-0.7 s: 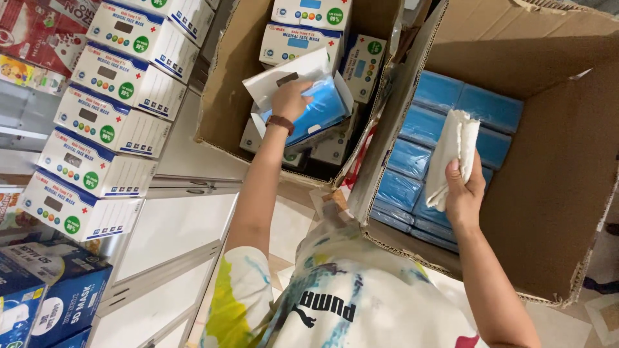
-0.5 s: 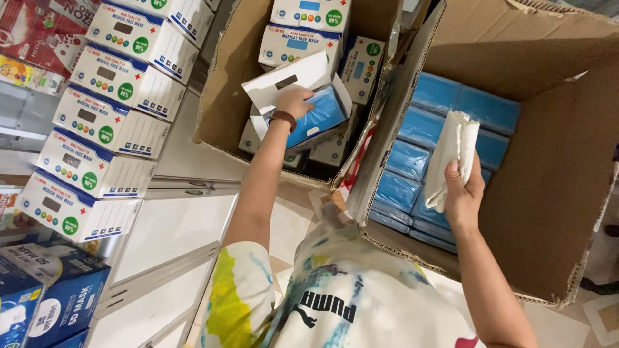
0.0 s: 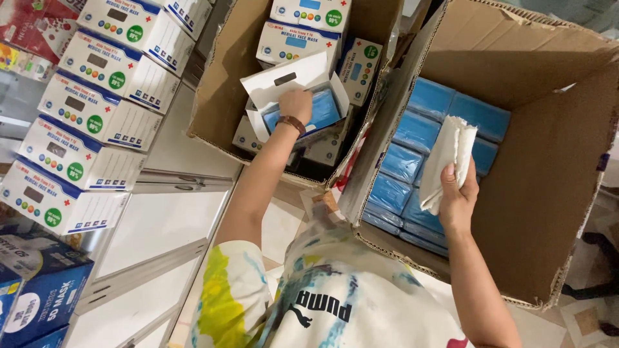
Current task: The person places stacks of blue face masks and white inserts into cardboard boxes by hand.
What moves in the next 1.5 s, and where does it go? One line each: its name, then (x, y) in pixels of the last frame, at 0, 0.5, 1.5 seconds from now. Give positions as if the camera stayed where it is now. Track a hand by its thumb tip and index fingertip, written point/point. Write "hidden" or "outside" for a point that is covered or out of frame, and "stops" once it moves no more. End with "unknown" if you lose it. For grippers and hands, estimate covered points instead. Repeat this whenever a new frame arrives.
wrapped stack of blue face masks: (308, 112) (310, 115) (291, 115)
bunch of white inserts: (447, 162) (453, 164) (511, 213)
left hand: (304, 103)/(307, 101) (318, 112)/(318, 105) (420, 153)/(415, 150)
right hand: (447, 165)/(456, 146) (454, 166)/(463, 148) (535, 216)/(529, 203)

